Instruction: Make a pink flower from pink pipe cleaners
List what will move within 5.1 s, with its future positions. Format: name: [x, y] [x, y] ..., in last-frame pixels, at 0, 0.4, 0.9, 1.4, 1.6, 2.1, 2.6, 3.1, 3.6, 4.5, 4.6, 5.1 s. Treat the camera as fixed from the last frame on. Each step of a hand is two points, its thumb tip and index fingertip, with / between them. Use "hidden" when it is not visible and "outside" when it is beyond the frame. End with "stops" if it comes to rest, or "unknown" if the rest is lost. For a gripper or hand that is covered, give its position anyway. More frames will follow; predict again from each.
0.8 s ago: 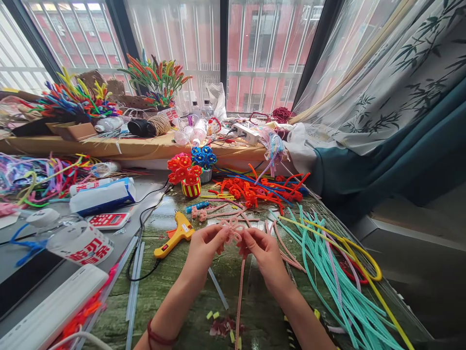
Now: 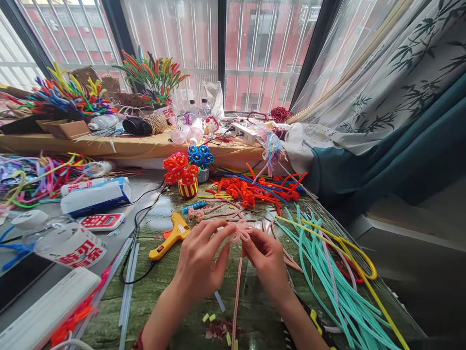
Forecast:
pink pipe cleaner flower: [241, 231] [239, 237] [239, 243] [239, 243] [240, 243] [243, 242] [240, 238] [234, 234] [237, 236] [236, 236] [233, 233] [221, 228]
left hand: [229, 241]/[238, 227] [229, 242]/[235, 235] [231, 240]/[236, 237] [233, 240]/[239, 240] [233, 242]/[240, 241] [228, 243]/[241, 237] [232, 240]/[239, 234] [229, 233]/[234, 232] [229, 237]/[235, 234] [229, 240]/[234, 236] [225, 238]/[230, 234] [219, 231]/[220, 230]
right hand: [242, 236]/[236, 240] [238, 239]/[232, 244] [239, 240]/[232, 241] [237, 243]/[234, 240] [237, 244]/[235, 240] [242, 246]/[240, 250] [242, 239]/[235, 243] [240, 237]/[230, 246] [235, 238]/[230, 237] [233, 242]/[229, 238] [234, 241]/[231, 237] [246, 241]/[241, 240]

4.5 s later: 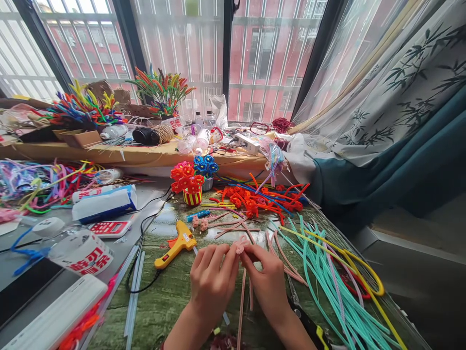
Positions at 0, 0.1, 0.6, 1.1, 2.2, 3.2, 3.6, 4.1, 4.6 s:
pink pipe cleaner flower: [241, 247] [238, 243] [227, 238] [229, 238] [243, 246] [239, 247] [239, 247] [237, 251] [241, 247]
left hand: [234, 251]/[239, 247] [231, 248]/[235, 244] [224, 241]/[225, 240] [227, 243]/[227, 241] [235, 254]/[240, 255] [233, 251]/[235, 264] [234, 251]/[236, 264] [229, 251]/[233, 267] [238, 254]/[241, 254]
right hand: [238, 252]/[234, 248] [239, 251]/[236, 247] [251, 252]/[246, 250] [250, 252]/[247, 259] [241, 249]/[233, 255] [239, 250]/[238, 267] [240, 249]/[238, 266] [236, 252]/[233, 268] [242, 245]/[237, 259]

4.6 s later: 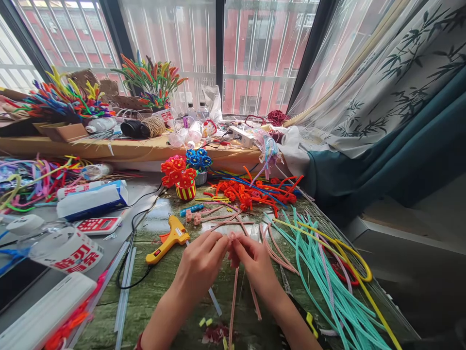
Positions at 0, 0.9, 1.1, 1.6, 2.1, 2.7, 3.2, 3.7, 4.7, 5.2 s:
left hand: [230, 247]/[233, 247] [228, 245]/[231, 253] [227, 245]/[230, 254] [225, 241]/[223, 257] [227, 239]/[223, 257] [226, 241]/[225, 249] [232, 252]/[237, 254] [229, 249]/[235, 256] stops
right hand: [233, 238]/[229, 253] [231, 246]/[227, 252] [232, 247]/[227, 252] [233, 247]/[228, 255] [234, 248]/[228, 259] [235, 244]/[231, 256] [237, 246]/[231, 254] [237, 249]/[228, 257] stops

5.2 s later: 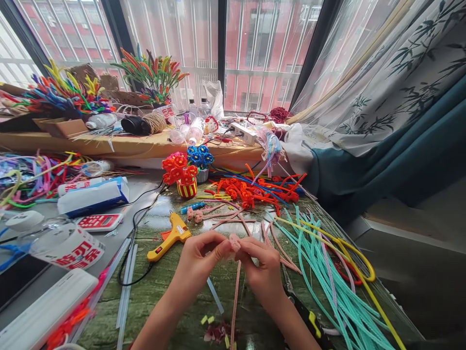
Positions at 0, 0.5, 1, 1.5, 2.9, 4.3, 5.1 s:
pink pipe cleaner flower: [234, 244] [240, 259] [241, 268] [241, 263] [234, 244] [233, 247] [235, 224]
left hand: [234, 243]/[234, 255] [235, 251]/[243, 243] [232, 254]/[243, 255] [234, 256]/[241, 252] [232, 251]/[235, 264] [234, 241]/[230, 263] [228, 217]/[231, 228]
right hand: [237, 248]/[227, 254] [234, 257]/[234, 272] [236, 261]/[237, 283] [237, 257]/[233, 271] [239, 253]/[233, 264] [242, 253]/[235, 266] [238, 228]/[232, 232]

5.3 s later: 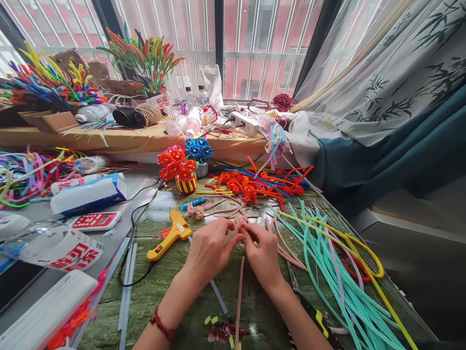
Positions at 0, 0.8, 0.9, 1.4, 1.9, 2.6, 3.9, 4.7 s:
pink pipe cleaner flower: [240, 225] [237, 224] [236, 224] [264, 207] [226, 235] [239, 189] stops
left hand: [239, 232]/[234, 232] [234, 233]/[234, 233] [235, 233]/[234, 235] [266, 270]/[260, 276] [297, 335]/[289, 336] [296, 305]/[297, 302] [235, 191]/[236, 193] [239, 190]/[239, 195]
right hand: [241, 229]/[234, 234] [240, 232]/[234, 233] [240, 233]/[232, 233] [268, 210]/[262, 217] [230, 234]/[223, 244] [240, 190]/[236, 197] [238, 192]/[235, 200] [242, 193]/[239, 200]

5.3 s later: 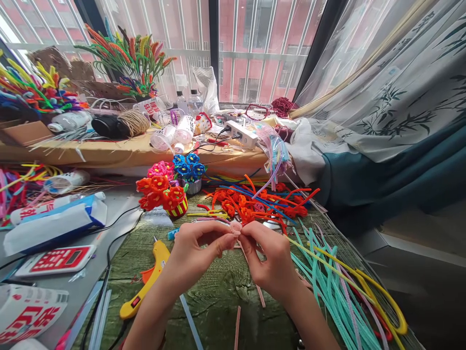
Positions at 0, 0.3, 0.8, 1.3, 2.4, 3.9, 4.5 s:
right hand: [242, 238]/[236, 245] [243, 239]/[234, 246] [245, 238]/[240, 245] [243, 238]/[236, 244] [236, 230]/[234, 237] [241, 236]/[234, 244] [240, 237]/[232, 240]

